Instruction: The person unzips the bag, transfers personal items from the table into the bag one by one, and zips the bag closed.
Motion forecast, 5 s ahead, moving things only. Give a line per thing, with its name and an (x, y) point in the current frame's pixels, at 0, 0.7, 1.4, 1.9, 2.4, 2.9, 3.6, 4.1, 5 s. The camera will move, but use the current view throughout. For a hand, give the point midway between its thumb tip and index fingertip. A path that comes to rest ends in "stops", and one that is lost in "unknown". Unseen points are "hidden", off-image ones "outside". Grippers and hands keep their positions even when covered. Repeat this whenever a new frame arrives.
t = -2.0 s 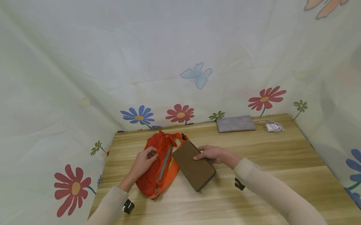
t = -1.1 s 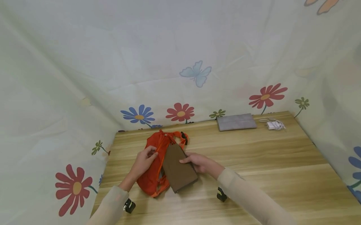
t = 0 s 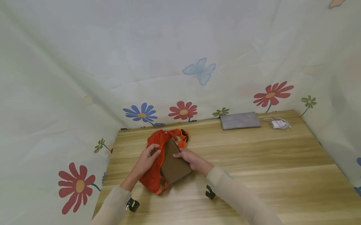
orange waist bag: (156, 162) (156, 163) (156, 160) (154, 158) stops
brown wallet: (174, 162) (174, 164) (172, 168) (169, 166) (167, 161) (165, 160) (165, 160) (164, 158) (161, 160)
left hand: (159, 148) (161, 149) (153, 168) (151, 173) (152, 174) (149, 170) (146, 171) (154, 169) (151, 162)
right hand: (170, 152) (168, 151) (174, 166) (172, 163) (169, 158) (166, 157) (166, 161) (161, 164) (160, 166)

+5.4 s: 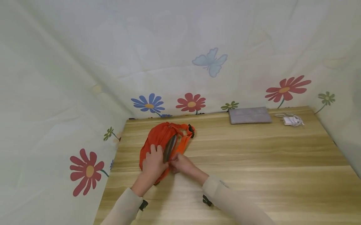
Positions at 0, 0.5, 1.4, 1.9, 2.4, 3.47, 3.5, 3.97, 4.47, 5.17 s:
left hand: (161, 157) (157, 155) (154, 156) (157, 158) (158, 172) (156, 169) (156, 169) (156, 159) (149, 156) (163, 150)
right hand: (167, 162) (161, 162) (164, 167) (161, 163) (164, 165) (160, 160) (160, 161) (158, 174) (166, 161) (163, 153)

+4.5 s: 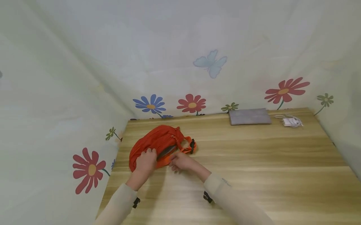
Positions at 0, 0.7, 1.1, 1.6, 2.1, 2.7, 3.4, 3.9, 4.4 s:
left hand: (150, 156) (164, 150) (159, 151) (159, 154) (154, 161) (156, 157) (161, 152) (160, 152) (156, 154)
right hand: (166, 161) (163, 152) (164, 150) (167, 150) (180, 149) (228, 134) (260, 124) (282, 119) (283, 121)

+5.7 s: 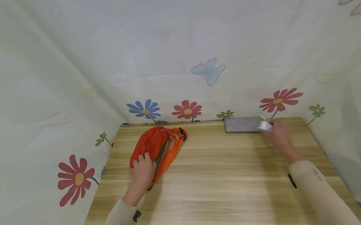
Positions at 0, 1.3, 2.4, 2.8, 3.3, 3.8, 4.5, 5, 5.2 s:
white charger with cable: (266, 126) (159, 155) (150, 149) (153, 152) (150, 149) hidden hidden hidden hidden
left hand: (148, 160) (141, 154) (142, 153) (148, 154) (145, 153) (150, 157) (147, 161) (149, 156) (146, 154)
right hand: (260, 128) (156, 155) (148, 147) (153, 149) (149, 151) unknown

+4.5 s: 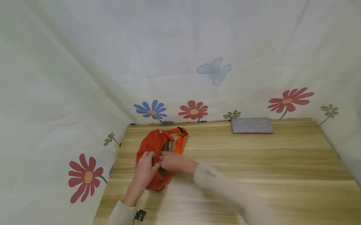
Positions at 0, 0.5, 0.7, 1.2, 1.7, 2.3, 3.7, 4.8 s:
gray wallet: (252, 125) (252, 125) (252, 125) (252, 125) (250, 126) (250, 130) (220, 150) (176, 172)
left hand: (153, 161) (155, 156) (153, 154) (153, 157) (158, 160) (161, 163) (154, 163) (155, 158)
right hand: (159, 163) (176, 156) (186, 150) (230, 124) (249, 123) (249, 129) (213, 147) (168, 167)

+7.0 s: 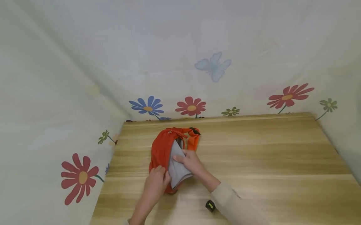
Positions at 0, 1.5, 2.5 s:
gray wallet: (178, 165) (195, 159) (183, 168)
left hand: (163, 173) (166, 150) (169, 142)
right hand: (172, 156) (192, 160) (177, 158)

